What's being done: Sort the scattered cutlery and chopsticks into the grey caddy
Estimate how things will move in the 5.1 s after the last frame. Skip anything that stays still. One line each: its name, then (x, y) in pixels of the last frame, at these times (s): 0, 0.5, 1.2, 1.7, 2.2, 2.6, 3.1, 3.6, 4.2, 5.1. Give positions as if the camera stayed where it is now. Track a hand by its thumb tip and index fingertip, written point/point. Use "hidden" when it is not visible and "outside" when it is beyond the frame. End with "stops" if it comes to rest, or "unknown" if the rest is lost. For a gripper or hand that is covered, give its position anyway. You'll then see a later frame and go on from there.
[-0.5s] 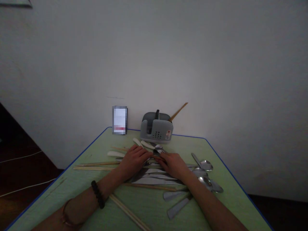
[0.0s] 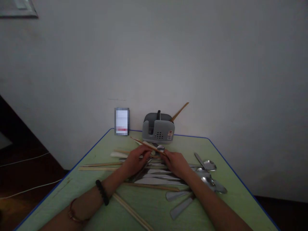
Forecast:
wooden chopstick with pale end: (148, 146) (150, 145) (149, 146) (151, 138) (170, 136) (175, 134) (195, 109) (169, 113) (177, 111) (177, 111)
left hand: (149, 152)/(151, 152) (142, 142)/(143, 147) (142, 141)/(143, 146) (148, 147)/(148, 151) (151, 156)/(153, 160) (149, 152)/(152, 153) (149, 154)/(151, 156) (150, 155)/(152, 157) (151, 158)/(153, 159) (150, 163)/(153, 156)
right hand: (162, 155)/(162, 156) (161, 155)/(159, 153) (160, 151)/(157, 150) (160, 146)/(159, 151) (161, 143)/(163, 143) (179, 128)/(177, 130) (192, 109)/(190, 110) (168, 113)/(170, 118) (174, 146)/(172, 144) (166, 154)/(166, 155)

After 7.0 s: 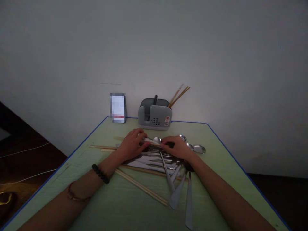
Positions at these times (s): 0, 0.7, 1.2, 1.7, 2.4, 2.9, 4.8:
light wooden chopstick: (140, 141) (140, 138) (141, 137) (146, 134) (160, 138) (157, 148) (156, 147)
left hand: (149, 143)/(147, 138) (148, 135)/(142, 122) (148, 136)/(148, 131) (147, 135)/(150, 133) (152, 139)/(155, 135) (135, 148)/(133, 150) (137, 148)/(143, 145)
right hand: (162, 145)/(161, 146) (162, 138)/(160, 135) (162, 139)/(162, 138) (165, 133)/(165, 137) (179, 141)/(180, 146) (186, 151)/(189, 154) (173, 149)/(171, 149)

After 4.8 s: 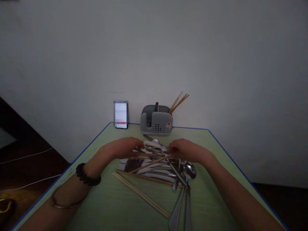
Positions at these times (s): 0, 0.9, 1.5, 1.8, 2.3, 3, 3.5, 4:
light wooden chopstick: (157, 154) (169, 137) (183, 124) (200, 108) (201, 83) (168, 101) (175, 104) (175, 104)
left hand: (138, 155)/(144, 151) (156, 139)/(159, 136) (155, 135)/(155, 137) (158, 146)/(161, 140) (157, 148)/(160, 144) (156, 147)/(159, 145) (155, 146)/(156, 145) (157, 149)/(159, 147)
right hand: (174, 155)/(172, 156) (177, 141)/(177, 145) (186, 125)/(184, 125) (198, 110)/(197, 110) (198, 82)/(197, 84) (167, 102)/(169, 105) (169, 137)/(169, 140) (165, 148)/(165, 150)

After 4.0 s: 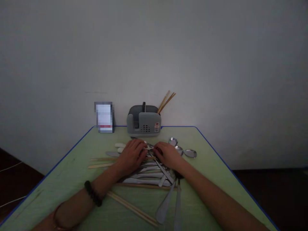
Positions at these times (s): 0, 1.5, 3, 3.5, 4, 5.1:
brown wooden chopstick: hidden hidden hidden hidden (151, 143) (161, 140)
pile of metal cutlery: (154, 167) (146, 166) (147, 163) stops
left hand: (145, 151)/(147, 149) (129, 137)/(126, 131) (135, 154)/(139, 153) (137, 154)/(141, 155) (133, 150)/(141, 146) (136, 150)/(141, 149)
right hand: (154, 150)/(154, 151) (146, 173)/(143, 148) (158, 149)/(154, 144) (147, 158)/(146, 156) (173, 133)/(170, 139) (174, 129)/(170, 136)

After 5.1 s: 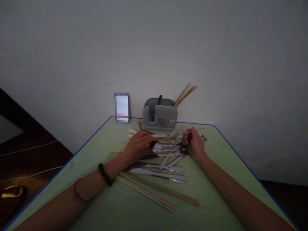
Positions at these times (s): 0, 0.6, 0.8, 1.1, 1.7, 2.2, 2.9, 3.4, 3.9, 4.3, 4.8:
brown wooden chopstick: (177, 135) (180, 134) (180, 134) (180, 134) (179, 134) (180, 134) (179, 108) (183, 120) (190, 119) (191, 121) (192, 127)
left hand: (151, 142)/(156, 141) (155, 149)/(156, 138) (157, 162)/(157, 137) (155, 146)/(157, 138) (154, 141)/(154, 139) (153, 142)/(154, 140) (150, 118)/(148, 122) (155, 113)/(153, 115) (159, 115)/(158, 117) (158, 119)/(157, 121) (153, 122)/(154, 123)
right hand: (192, 125)/(187, 132) (201, 124)/(193, 131) (202, 124)/(193, 131) (199, 124)/(193, 131) (199, 124)/(192, 130) (199, 123)/(191, 130) (211, 99)/(207, 103) (181, 121)/(178, 125) (178, 119)/(176, 123) (180, 121)/(177, 124) (176, 123)/(176, 129)

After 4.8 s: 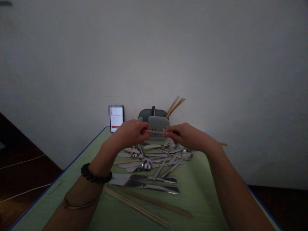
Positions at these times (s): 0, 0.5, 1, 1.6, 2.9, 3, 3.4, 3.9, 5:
brown wooden chopstick: (181, 137) (175, 146) (168, 151) (160, 157) stops
long wooden chopstick: (149, 200) (149, 200) (149, 200) (141, 189) (157, 136) (157, 136) (159, 132) (161, 127) (179, 111)
left hand: (145, 134)/(147, 134) (144, 151)/(141, 152) (130, 157)/(132, 157) (132, 155)/(137, 148) (146, 136)/(147, 138) (145, 136)/(146, 137) (146, 131)/(146, 133) (146, 125)/(147, 125) (154, 133)/(148, 141)
right hand: (166, 134)/(167, 140) (163, 149)/(161, 152) (152, 173)/(150, 167) (153, 183)/(152, 181) (167, 138)/(165, 141) (167, 138)/(166, 141) (166, 134)/(165, 138) (167, 130)/(167, 135) (182, 107)/(183, 108)

